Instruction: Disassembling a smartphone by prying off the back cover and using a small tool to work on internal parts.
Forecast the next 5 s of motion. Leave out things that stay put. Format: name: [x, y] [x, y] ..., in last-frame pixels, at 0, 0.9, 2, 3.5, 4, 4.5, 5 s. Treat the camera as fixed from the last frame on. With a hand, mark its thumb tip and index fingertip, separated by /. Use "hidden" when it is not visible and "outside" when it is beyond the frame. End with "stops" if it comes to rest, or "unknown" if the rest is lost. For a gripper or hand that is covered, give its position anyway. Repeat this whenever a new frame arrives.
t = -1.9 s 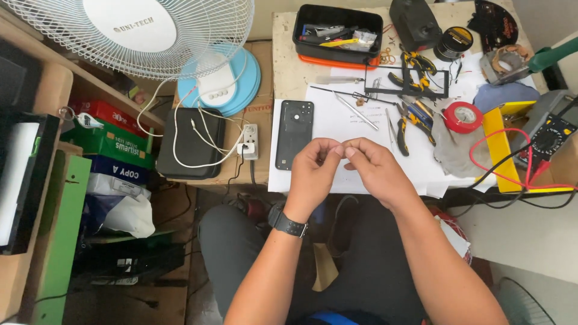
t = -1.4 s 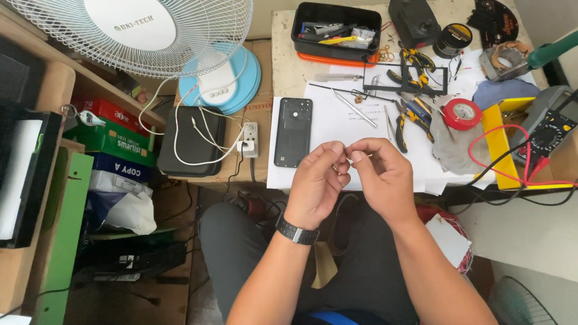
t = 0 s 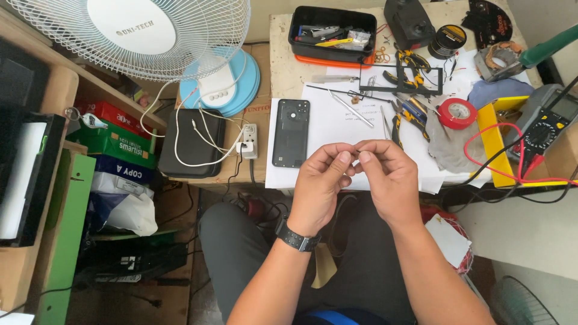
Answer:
black smartphone body: [291, 133] [291, 133] [328, 161] [338, 158] stops
tiny phone part: [355, 153] [340, 152] hidden hidden hidden hidden hidden
left hand: [348, 152]/[352, 147] [273, 145]/[270, 147] [296, 156]/[297, 154] [327, 173]/[332, 174] [332, 172]/[341, 176] stops
right hand: [364, 152]/[360, 152] [348, 153]/[342, 153] [352, 167]/[347, 168] [374, 164]/[363, 170] [365, 160]/[349, 172] [362, 163]/[351, 176] [356, 162]/[352, 178]

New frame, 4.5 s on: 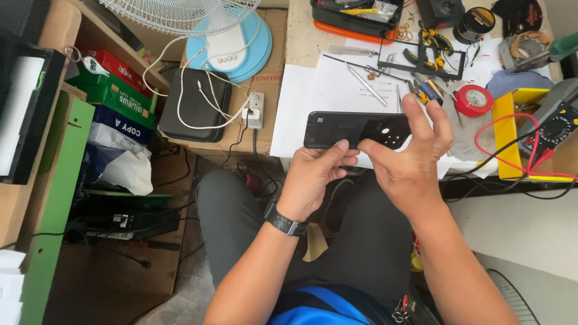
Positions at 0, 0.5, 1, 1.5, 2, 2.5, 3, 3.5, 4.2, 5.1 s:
black smartphone body: [358, 131] [355, 129] [357, 129] [357, 129] [358, 130] [358, 128] [356, 126] [358, 120] [360, 115] [357, 110]
left hand: [346, 143]/[354, 150] [346, 144]/[353, 150] [347, 143]/[356, 150] [348, 142]/[356, 150] [350, 143]/[356, 149] [346, 141]/[349, 144] [346, 140]/[350, 144] [352, 138]/[351, 150] [353, 124]/[347, 135] [348, 126]/[346, 123]
right hand: [376, 136]/[362, 149] [370, 135]/[364, 151] [381, 139]/[371, 149] [375, 140]/[370, 152] [377, 140]/[369, 153] [374, 146]/[371, 149] [371, 148]/[365, 148] [378, 146]/[368, 146] [380, 142]/[369, 141] [378, 125]/[369, 132]

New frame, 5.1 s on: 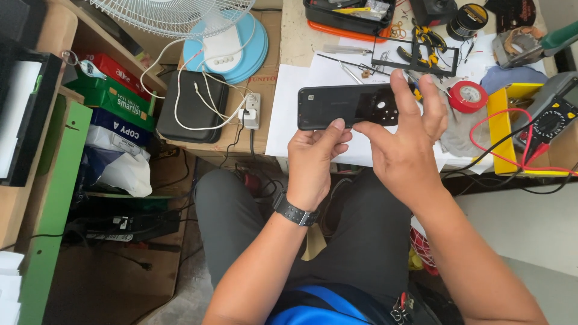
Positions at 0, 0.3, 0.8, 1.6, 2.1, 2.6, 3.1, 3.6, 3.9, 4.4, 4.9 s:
black smartphone body: [350, 107] [345, 105] [337, 114] [322, 176] [315, 183] [316, 181] [320, 184] [322, 185] [323, 186] [316, 183] [314, 185]
left hand: [341, 123]/[340, 120] [334, 124]/[333, 121] [332, 131]/[330, 128] [308, 185]/[348, 190] [294, 183]/[344, 182] [317, 202]/[333, 177] [331, 211]/[329, 177] [332, 211]/[333, 181] [332, 212]/[334, 182] [314, 190]/[338, 175] [294, 182]/[334, 185]
right hand: [370, 121]/[362, 128] [394, 125]/[414, 104] [369, 125]/[377, 108] [339, 146]/[326, 129] [329, 149]/[319, 134] [334, 167]/[329, 163] [332, 168]/[329, 168] [333, 171]/[334, 172] [332, 170]/[334, 172] [342, 168]/[338, 170] [345, 179]/[338, 177]

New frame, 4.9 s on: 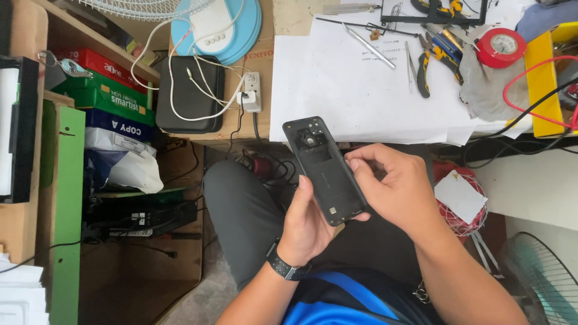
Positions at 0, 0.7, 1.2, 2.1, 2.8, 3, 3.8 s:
black smartphone body: [324, 171] [320, 168] [322, 167] [332, 173] [338, 174] [338, 173] [314, 162]
left hand: [301, 170]/[347, 170] [291, 171]/[349, 170] [289, 170]/[352, 171] [328, 191]/[354, 176] [343, 201]/[351, 167] [343, 201]/[351, 169] [302, 173]/[334, 154]
right hand: [358, 160]/[351, 159] [356, 165]/[347, 168] [355, 168]/[345, 168] [353, 160]/[349, 151] [355, 159]/[349, 153] [354, 158]/[348, 151] [342, 170]/[341, 172]

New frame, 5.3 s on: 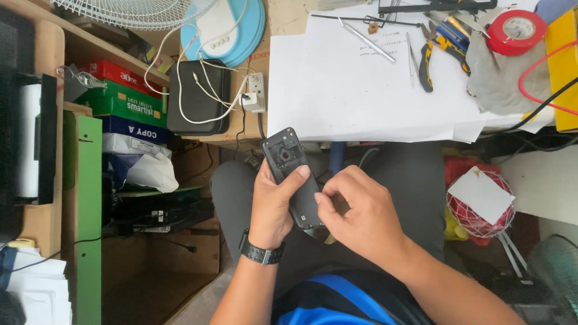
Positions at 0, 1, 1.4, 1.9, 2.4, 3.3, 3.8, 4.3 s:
black smartphone body: [296, 180] [290, 177] [290, 176] [291, 176] [314, 114] [338, 82] [333, 79] [330, 83]
left hand: [305, 168]/[292, 159] [305, 166]/[282, 151] [304, 165]/[283, 150] [306, 165]/[285, 151] [328, 102]/[306, 96] [335, 87]/[335, 80] [344, 83]/[343, 79] [338, 83]/[339, 82]
right hand: [321, 195]/[326, 199] [324, 190]/[316, 167] [325, 189]/[315, 168] [324, 189]/[317, 166] [345, 127]/[340, 105] [368, 94]/[363, 80] [361, 96]/[357, 83] [356, 100]/[354, 87]

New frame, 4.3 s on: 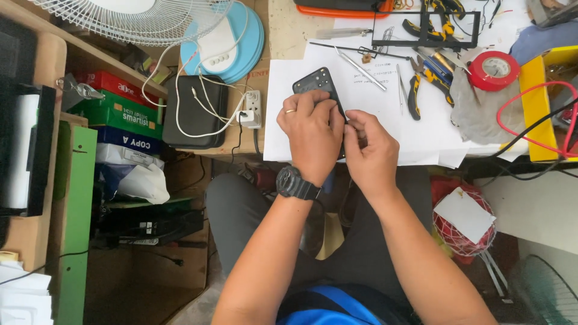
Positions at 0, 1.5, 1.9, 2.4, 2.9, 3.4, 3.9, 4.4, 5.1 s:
black smartphone body: [326, 108] [328, 127] stops
tiny phone part: hidden [340, 124] [345, 125] [344, 129] [342, 134] [341, 138] [341, 139] [339, 141] [309, 147]
left hand: [334, 108]/[335, 107] [336, 131]/[341, 129] [334, 130]/[343, 126] [334, 131]/[346, 129] [335, 137]/[344, 135] [334, 135]/[342, 136] [335, 137]/[339, 142] [333, 141]/[337, 144] [302, 149]/[307, 148]
right hand: [350, 125]/[348, 113] [347, 126]/[339, 124] [353, 125]/[347, 123] [354, 127]/[347, 126] [352, 132]/[346, 133] [353, 138]/[346, 139] [352, 138]/[345, 138] [349, 138]/[343, 142] [363, 77]/[360, 69]

